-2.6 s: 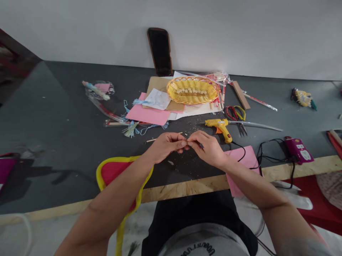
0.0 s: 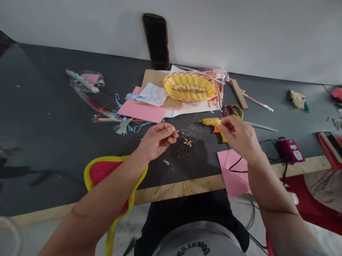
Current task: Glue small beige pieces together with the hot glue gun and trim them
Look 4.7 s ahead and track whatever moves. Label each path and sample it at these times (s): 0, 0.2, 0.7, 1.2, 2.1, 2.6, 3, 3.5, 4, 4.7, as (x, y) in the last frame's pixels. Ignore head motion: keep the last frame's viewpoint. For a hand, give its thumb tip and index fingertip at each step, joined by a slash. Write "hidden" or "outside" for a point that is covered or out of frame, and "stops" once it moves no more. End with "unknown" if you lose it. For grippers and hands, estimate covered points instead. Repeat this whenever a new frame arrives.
yellow hot glue gun: (216, 125) (217, 126) (222, 117) (213, 121) (206, 132) (206, 131) (206, 131) (206, 131) (206, 131) (222, 132)
right hand: (220, 127)/(220, 129) (221, 129)/(225, 133) (222, 126)/(224, 124) (213, 132)/(209, 128) (211, 139)/(207, 147) (211, 139)/(206, 147) (211, 139)/(207, 148) (210, 139)/(207, 147) (211, 138)/(206, 145) (225, 132)/(224, 134)

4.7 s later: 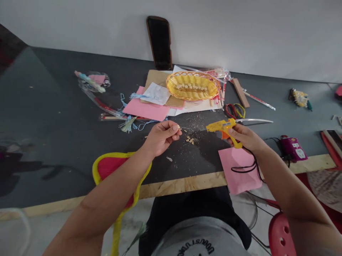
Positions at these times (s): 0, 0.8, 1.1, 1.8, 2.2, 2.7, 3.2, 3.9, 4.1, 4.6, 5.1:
small glued cluster of beige pieces: (180, 128) (182, 131) (181, 131) (184, 133) (183, 135) (185, 136) stops
left hand: (180, 128)/(176, 131) (183, 131)/(180, 134) (183, 131)/(180, 134) (185, 135)/(182, 137) (185, 136)/(182, 138) (186, 136)/(182, 138) (187, 138)/(183, 140) stops
right hand: (227, 129)/(225, 132) (193, 137)/(190, 138) (191, 135)/(186, 135) (190, 133)/(187, 136) (188, 134)/(184, 137) (190, 135)/(185, 137) (190, 136)/(185, 140) stops

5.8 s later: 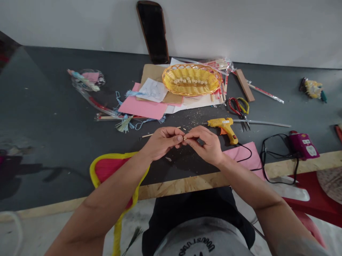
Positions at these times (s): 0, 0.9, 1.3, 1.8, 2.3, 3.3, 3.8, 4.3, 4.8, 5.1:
small glued cluster of beige pieces: (184, 137) (185, 137) (185, 137) (185, 138) (186, 139) (187, 140) (181, 135) (174, 126) (175, 132) (176, 129)
left hand: (185, 138)/(185, 140) (187, 139)/(185, 139) (186, 138)/(184, 140) (187, 141)/(185, 140) (186, 139)/(185, 142) (188, 142)/(186, 142) (183, 136)/(180, 138) (176, 128)/(174, 130) (176, 136)/(174, 133) (177, 132)/(176, 133)
right hand: (187, 139)/(184, 140) (188, 139)/(183, 135) (188, 139)/(183, 139) (188, 139)/(183, 138) (189, 138)/(185, 139) (190, 138)/(188, 143) (196, 132)/(199, 143) (194, 133)/(189, 131) (226, 130)/(229, 130) (227, 134)/(229, 134)

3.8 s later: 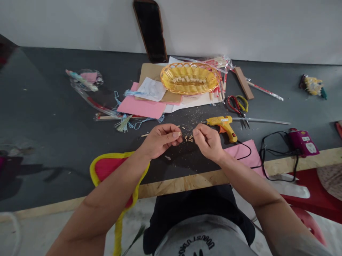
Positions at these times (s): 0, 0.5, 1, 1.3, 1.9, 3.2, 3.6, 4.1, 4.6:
yellow hot glue gun: (222, 124) (222, 124) (222, 124) (222, 124) (224, 111) (206, 124) stops
small glued cluster of beige pieces: (180, 134) (173, 125) (173, 130) (175, 128) stops
left hand: (181, 135)/(179, 136) (175, 126)/(173, 128) (174, 134)/(172, 132) (175, 130)/(175, 132) stops
right hand: (195, 130)/(198, 141) (193, 131)/(188, 130) (225, 129)/(228, 128) (226, 133)/(229, 133) (227, 120)/(219, 117) (214, 133)/(208, 142) stops

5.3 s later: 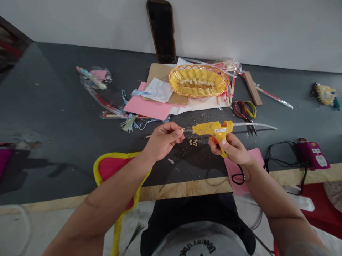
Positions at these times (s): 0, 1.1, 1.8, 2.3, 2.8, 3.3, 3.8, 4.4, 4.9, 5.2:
yellow hot glue gun: (215, 131) (215, 132) (227, 131) stops
small glued cluster of beige pieces: (183, 129) (183, 129) (183, 131) (183, 131) (187, 137) (189, 140) stops
small beige piece: hidden hidden hidden hidden (196, 135) (191, 140) (191, 142) (191, 142) hidden hidden
left hand: (184, 132)/(180, 133) (184, 131)/(179, 131) (184, 133)/(180, 133) (184, 133)/(180, 136) (188, 138)/(186, 140) (190, 141)/(187, 142) (191, 143)/(187, 144) (192, 144)/(188, 145) (190, 141)/(186, 144) (190, 141)/(185, 145)
right hand: (221, 140)/(215, 147) (223, 136)/(212, 143) (234, 134)/(234, 132) (189, 145)/(193, 143) (200, 134)/(196, 136) (194, 140)/(191, 142) (192, 144)/(190, 140) (195, 142)/(192, 146) (193, 144)/(192, 140) (191, 146)/(187, 140)

